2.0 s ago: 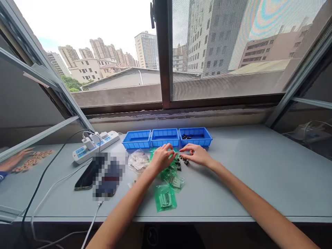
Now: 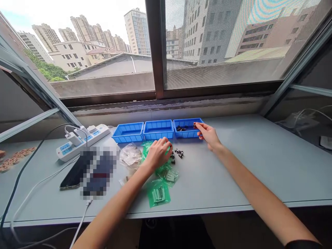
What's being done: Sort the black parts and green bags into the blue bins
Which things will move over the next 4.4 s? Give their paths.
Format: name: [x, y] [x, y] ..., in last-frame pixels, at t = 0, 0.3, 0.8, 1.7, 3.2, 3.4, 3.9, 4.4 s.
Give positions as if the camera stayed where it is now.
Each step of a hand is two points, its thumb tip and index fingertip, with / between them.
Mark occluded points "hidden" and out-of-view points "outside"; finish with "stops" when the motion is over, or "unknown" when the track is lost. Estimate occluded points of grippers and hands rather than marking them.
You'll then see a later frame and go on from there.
small black part: hidden hidden hidden hidden hidden [177, 152] [176, 150] [172, 145]
right hand: [194, 122]/[193, 125] [186, 130]/[185, 133] [180, 157]/[176, 152] [178, 155]/[177, 153] [177, 153]/[179, 152] [177, 153]/[180, 153] [175, 150]/[178, 150] [173, 147]/[171, 146]

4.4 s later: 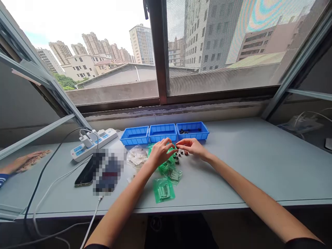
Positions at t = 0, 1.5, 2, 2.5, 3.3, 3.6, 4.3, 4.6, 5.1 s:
small black part: [175, 146] [191, 131] hidden hidden hidden hidden hidden hidden hidden
small black part: hidden hidden [177, 162] [177, 162] [177, 144] [177, 144] [176, 142] [184, 133] hidden
right hand: [176, 147]/[175, 147] [189, 129]/[188, 131] [191, 131]/[188, 128] [179, 164]/[178, 163] [177, 145]/[177, 141] [177, 147]/[177, 141] [177, 143]/[174, 143] [183, 135]/[184, 136] [192, 132]/[191, 131]

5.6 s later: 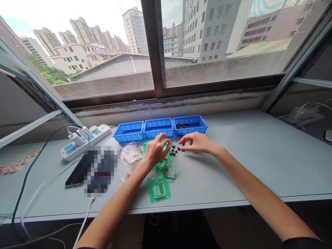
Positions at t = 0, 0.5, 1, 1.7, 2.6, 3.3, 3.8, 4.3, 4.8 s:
small black part: [183, 149] [182, 146] [175, 141] [173, 140] [189, 125] hidden hidden hidden hidden
right hand: [180, 148]/[180, 146] [184, 146]/[179, 145] [175, 146]/[172, 138] [172, 142]/[173, 139] [189, 121]/[187, 125] [189, 125]/[189, 125] [184, 130]/[184, 129] [178, 152]/[179, 152] [173, 149]/[178, 149]

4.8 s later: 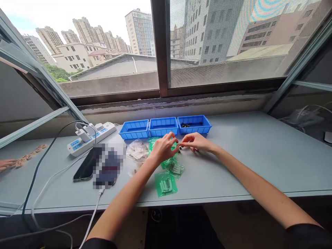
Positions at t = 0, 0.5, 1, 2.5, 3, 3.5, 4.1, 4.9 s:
small black part: [179, 144] [178, 142] [172, 133] [178, 140] [177, 138] [177, 137] [181, 128] hidden
left hand: [178, 144]/[176, 143] [178, 144]/[176, 141] [172, 137]/[171, 135] [180, 144]/[178, 142] [177, 142]/[176, 140] [176, 142]/[174, 138] [174, 138]/[175, 137] [177, 142]/[174, 145]
right hand: [179, 146]/[183, 146] [177, 145]/[180, 144] [173, 135]/[172, 134] [179, 142]/[181, 141] [176, 139]/[177, 139] [178, 138]/[175, 137] [182, 129]/[178, 129] [181, 147]/[178, 146]

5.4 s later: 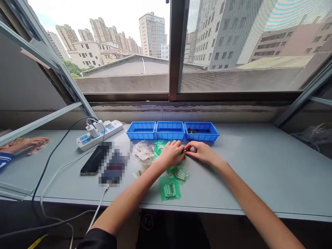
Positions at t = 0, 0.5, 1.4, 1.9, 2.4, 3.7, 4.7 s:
small black part: hidden hidden [186, 150] [185, 144] [184, 142] hidden hidden
left hand: [184, 153]/[182, 152] [184, 152]/[182, 151] [182, 151]/[182, 150] [183, 147]/[183, 145] [183, 144]/[182, 143] [187, 154]/[183, 154] [180, 146]/[180, 146]
right hand: [186, 152]/[185, 152] [185, 152]/[185, 150] [189, 151]/[183, 144] [185, 145]/[184, 138] [185, 143]/[185, 139] [192, 135]/[196, 129] [186, 158]/[184, 155]

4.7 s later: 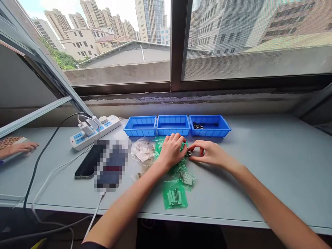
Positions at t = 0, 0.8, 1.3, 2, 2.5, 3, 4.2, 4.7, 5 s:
small black part: [189, 155] [190, 153] [194, 138] [190, 141] [191, 139] [191, 137] hidden hidden hidden
small black part: hidden hidden hidden [191, 153] [191, 153] [191, 153] [191, 153] [193, 147] [194, 137]
left hand: [184, 144]/[184, 144] [185, 145]/[184, 146] [188, 146]/[186, 144] [190, 143]/[187, 141] [192, 143]/[190, 140] [190, 141]/[190, 138] [188, 140]/[186, 141] [188, 140]/[186, 142] [191, 143]/[190, 137]
right hand: [191, 158]/[188, 154] [190, 153]/[193, 154] [193, 139]/[194, 139] [191, 141]/[190, 138] [191, 142]/[188, 136] [192, 140]/[189, 135] [196, 136]/[196, 135] [194, 149]/[192, 149] [194, 139]/[193, 139]

